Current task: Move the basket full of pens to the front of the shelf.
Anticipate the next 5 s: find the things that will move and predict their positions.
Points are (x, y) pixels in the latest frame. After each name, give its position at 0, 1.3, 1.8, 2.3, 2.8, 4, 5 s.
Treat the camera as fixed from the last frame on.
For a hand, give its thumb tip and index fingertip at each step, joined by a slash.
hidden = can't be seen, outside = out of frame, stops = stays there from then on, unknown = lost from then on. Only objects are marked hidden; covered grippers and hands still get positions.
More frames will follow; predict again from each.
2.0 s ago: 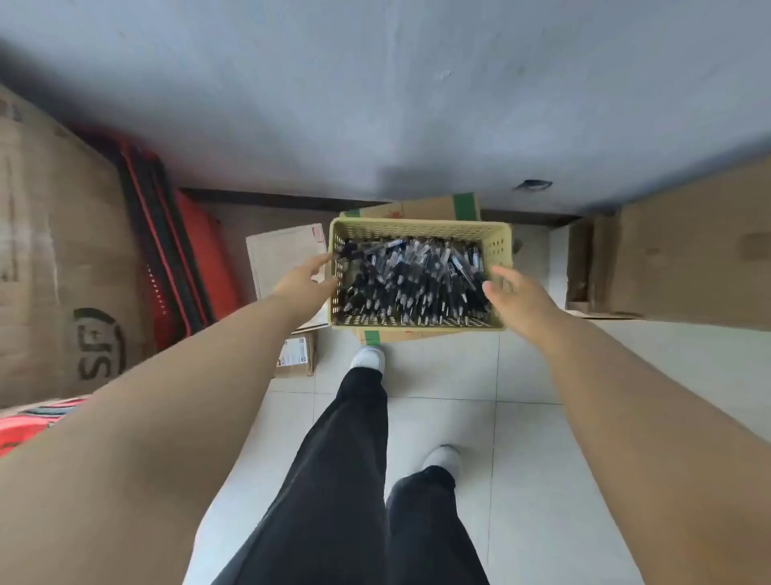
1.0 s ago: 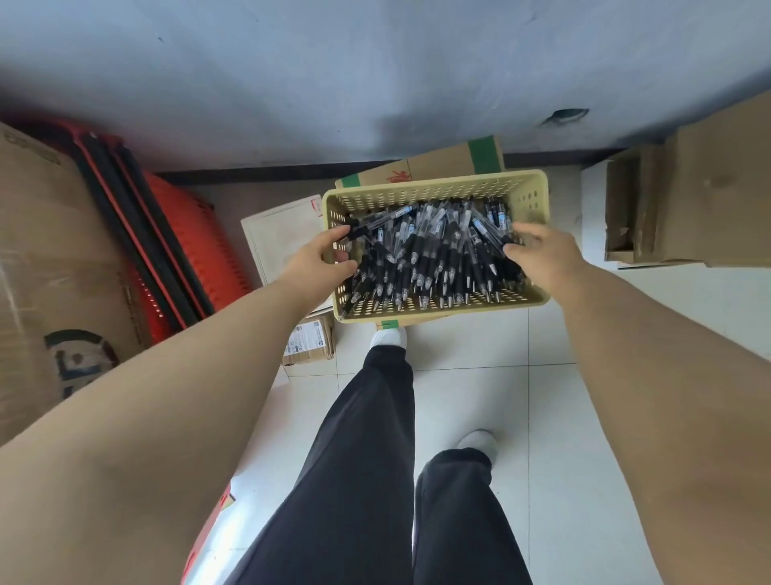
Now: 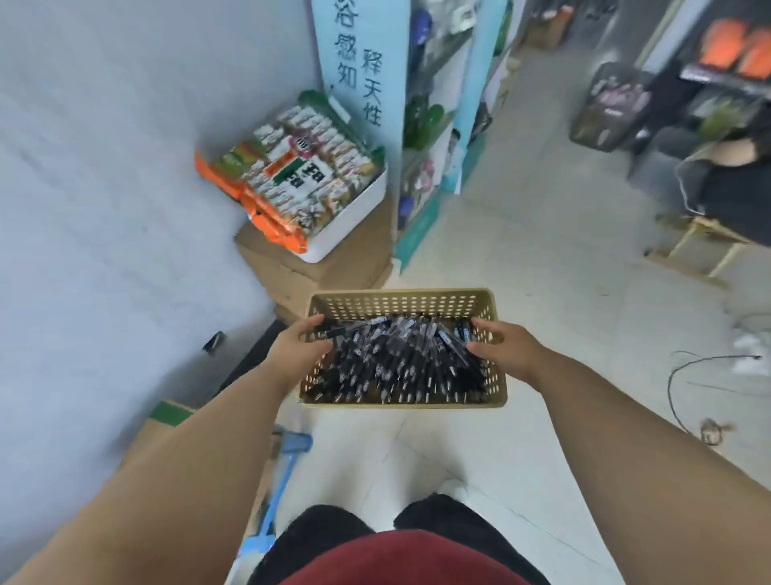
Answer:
yellow basket of pens: (404, 349) outside outside outside outside outside outside
left hand: (332, 345)/(325, 315) outside outside outside outside outside outside
right hand: (467, 345)/(470, 319) outside outside outside outside outside outside

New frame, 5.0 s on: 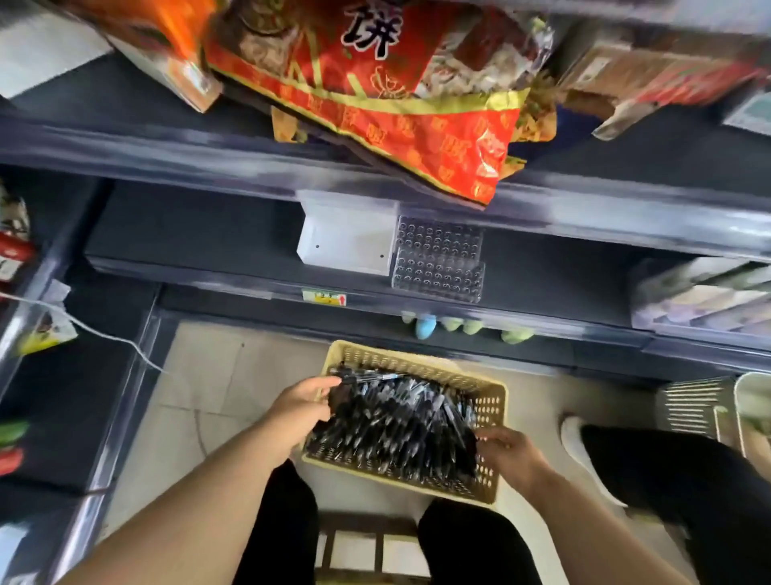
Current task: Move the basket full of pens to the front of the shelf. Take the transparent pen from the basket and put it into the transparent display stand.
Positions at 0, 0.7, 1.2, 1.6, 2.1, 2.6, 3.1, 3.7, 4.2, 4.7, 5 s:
yellow basket of pens: (406, 422) (392, 394) (401, 380) (392, 378) (396, 373) stops
transparent pen with black grip: hidden hidden hidden hidden hidden hidden (432, 375) (473, 357) (494, 256) (485, 254) (486, 250)
transparent pen with black grip: hidden hidden hidden hidden hidden hidden hidden (389, 363) (462, 260) (490, 260) (484, 253)
left hand: (323, 419)/(343, 379) (325, 419)/(335, 398) (327, 421)/(336, 411) (339, 387)/(346, 384) (343, 390)/(346, 385) (349, 376)/(357, 362) (384, 378)/(384, 369) (391, 373)/(393, 373) (468, 280)/(468, 279) (482, 282)/(486, 276) (483, 271)/(485, 273)
right hand: (479, 452)/(470, 441) (436, 410)/(427, 415) (460, 426)/(439, 437) (443, 398)/(436, 414) (430, 406)/(433, 406) (402, 391)/(399, 372) (432, 382)/(430, 383) (457, 353)/(454, 357) (484, 261)/(489, 258) (486, 269)/(477, 269) (492, 269)/(483, 258)

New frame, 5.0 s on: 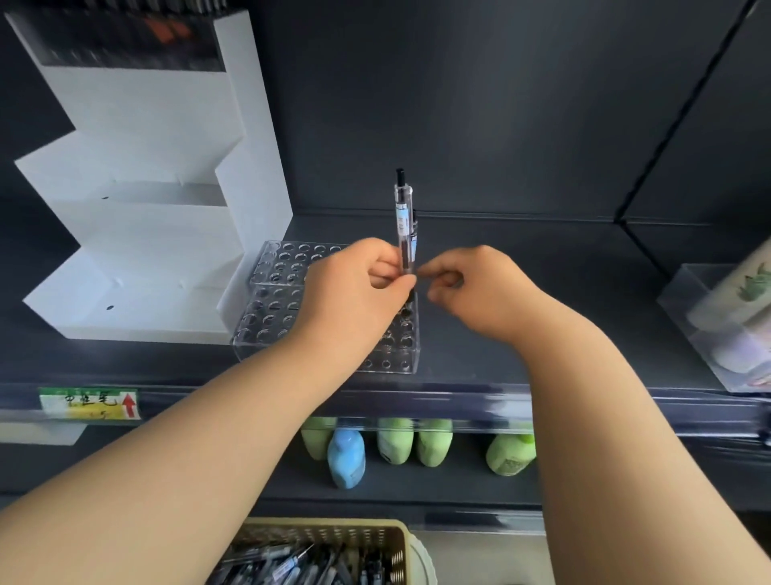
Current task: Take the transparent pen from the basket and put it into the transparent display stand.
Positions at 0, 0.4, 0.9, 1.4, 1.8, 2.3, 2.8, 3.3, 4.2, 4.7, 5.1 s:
transparent pen with black grip: (404, 232) (433, 272) (422, 254) (412, 262) (414, 269) stops
transparent pen with black grip: hidden hidden hidden hidden hidden hidden hidden hidden (450, 232) (418, 273) (418, 269)
transparent pen with black grip: hidden hidden hidden hidden hidden hidden hidden hidden (201, 317) (369, 258) (395, 248)
left hand: (414, 278)/(415, 271) (421, 306)/(418, 296) (415, 298)/(407, 300) (408, 309)/(404, 302) (388, 304)/(395, 288) outside/(218, 546) outside outside/(238, 572) (204, 346)/(205, 322) (373, 293)/(377, 264) (396, 287)/(396, 257)
right hand: (434, 285)/(414, 270) (436, 289)/(414, 284) (411, 272)/(419, 284) (404, 282)/(416, 293) (404, 288)/(428, 291) outside/(324, 579) outside outside (442, 207)/(456, 219) (406, 263)/(420, 266) (401, 287)/(419, 291)

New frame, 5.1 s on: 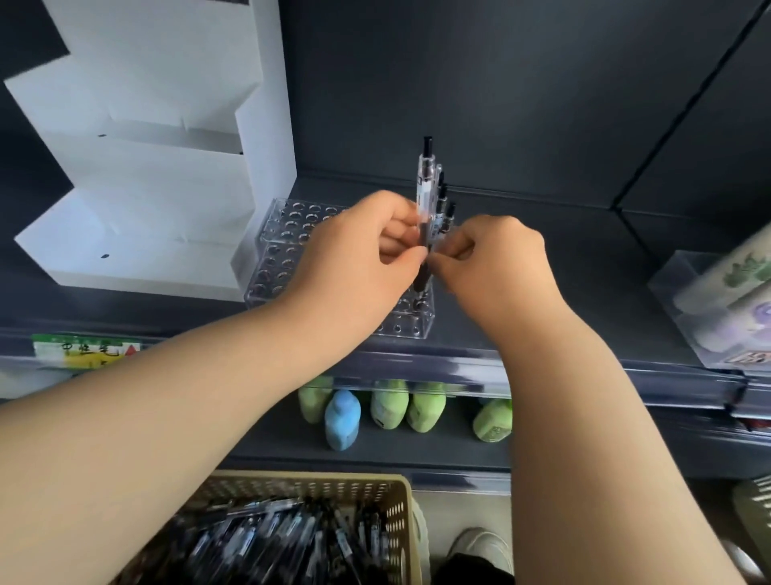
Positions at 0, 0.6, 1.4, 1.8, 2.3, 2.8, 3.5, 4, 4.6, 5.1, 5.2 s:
transparent pen with black grip: (424, 211) (435, 263) (441, 266) stops
transparent pen with black grip: hidden hidden hidden hidden hidden hidden (351, 405) (416, 145) (413, 182) (415, 213) (418, 213)
transparent pen with black grip: hidden hidden hidden hidden hidden hidden (217, 519) (305, 199) (377, 183) (398, 196) (403, 193)
left hand: (424, 249)/(429, 218) (433, 286)/(429, 269) (282, 365)/(294, 335) (115, 557)/(144, 518) (223, 584)/(234, 572) (228, 578)/(236, 558) (201, 556)/(227, 463) (326, 213)/(334, 201) (390, 185)/(384, 172) (405, 203)/(403, 184) (409, 204)/(409, 178)
right hand: (424, 252)/(442, 256) (482, 280)/(484, 274) (457, 353)/(460, 345) (371, 542)/(384, 506) (279, 583)/outside (264, 581)/outside (355, 373)/(344, 408) (415, 86)/(435, 94) (412, 139)/(426, 134) (415, 159)/(416, 163) (419, 157)/(410, 163)

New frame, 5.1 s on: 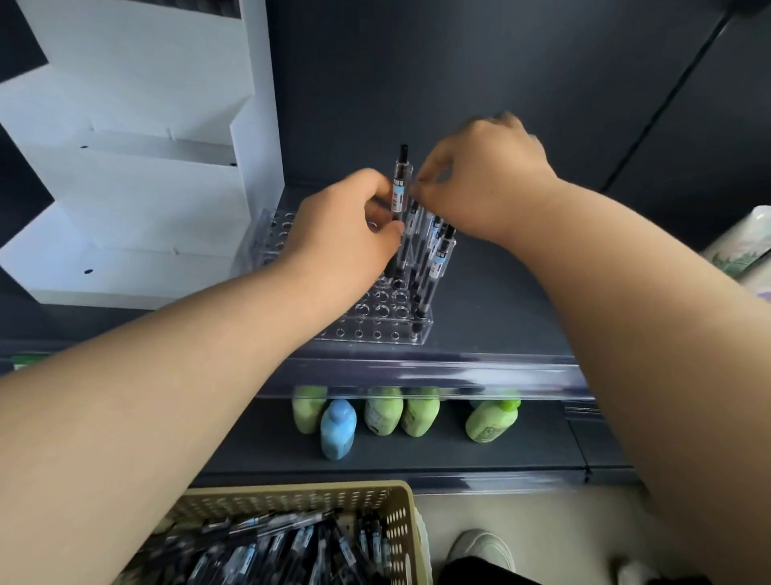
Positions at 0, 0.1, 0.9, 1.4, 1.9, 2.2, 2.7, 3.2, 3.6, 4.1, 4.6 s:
transparent pen with black grip: (412, 226) (414, 226) (429, 233) (429, 233) hidden hidden hidden hidden hidden hidden hidden
transparent pen with black grip: (398, 211) (402, 207) (408, 236) stops
transparent pen with black grip: hidden hidden hidden hidden hidden hidden hidden outside (318, 579) (441, 257) (426, 222)
transparent pen with black grip: hidden hidden hidden hidden hidden hidden hidden outside outside (220, 314) (299, 244)
left hand: (403, 217)/(402, 199) (406, 218)/(407, 193) (410, 259)/(402, 244) (216, 492)/(250, 423) outside outside outside outside outside (267, 374)/(259, 339) (313, 288)/(316, 267)
right hand: (410, 174)/(411, 178) (414, 172)/(405, 177) (442, 165)/(431, 136) (371, 489)/(370, 427) outside outside outside outside outside (439, 235)/(470, 222) (429, 198)/(437, 196)

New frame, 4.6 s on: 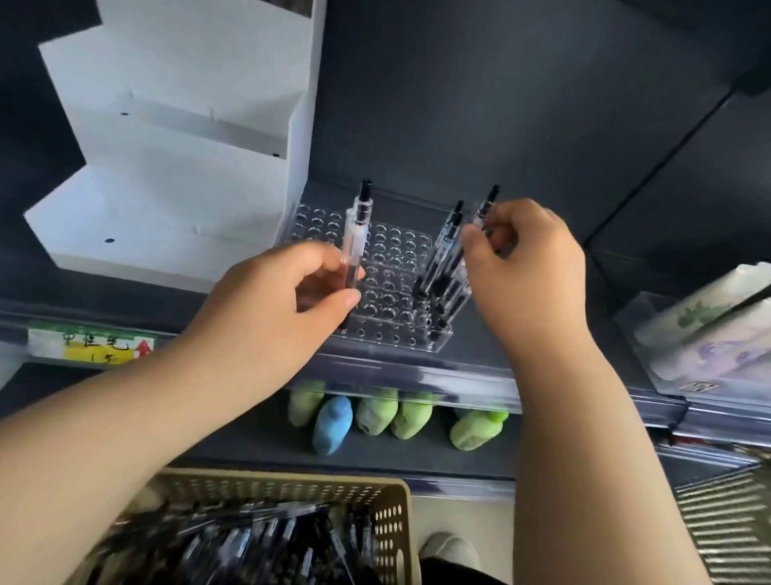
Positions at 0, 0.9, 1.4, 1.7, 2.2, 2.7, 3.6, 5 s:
transparent pen with black grip: (465, 241) (453, 255) (445, 270) (442, 269) (446, 274) (444, 273) hidden hidden
transparent pen with black grip: (355, 247) (359, 255) (354, 251) (349, 249) (349, 254) (352, 259) (461, 253) hidden
left hand: (363, 291)/(368, 271) (368, 296)/(376, 274) (363, 291)/(371, 273) (361, 290)/(369, 273) (359, 295)/(368, 282) (360, 298)/(371, 285) (451, 284)/(452, 261) (286, 436)/(304, 387)
right hand: (473, 220)/(479, 219) (457, 230)/(468, 224) (455, 230)/(460, 226) (455, 227)/(453, 231) (475, 230)/(460, 231) (460, 226)/(452, 224) (531, 223)/(515, 220) (438, 336)/(437, 304)

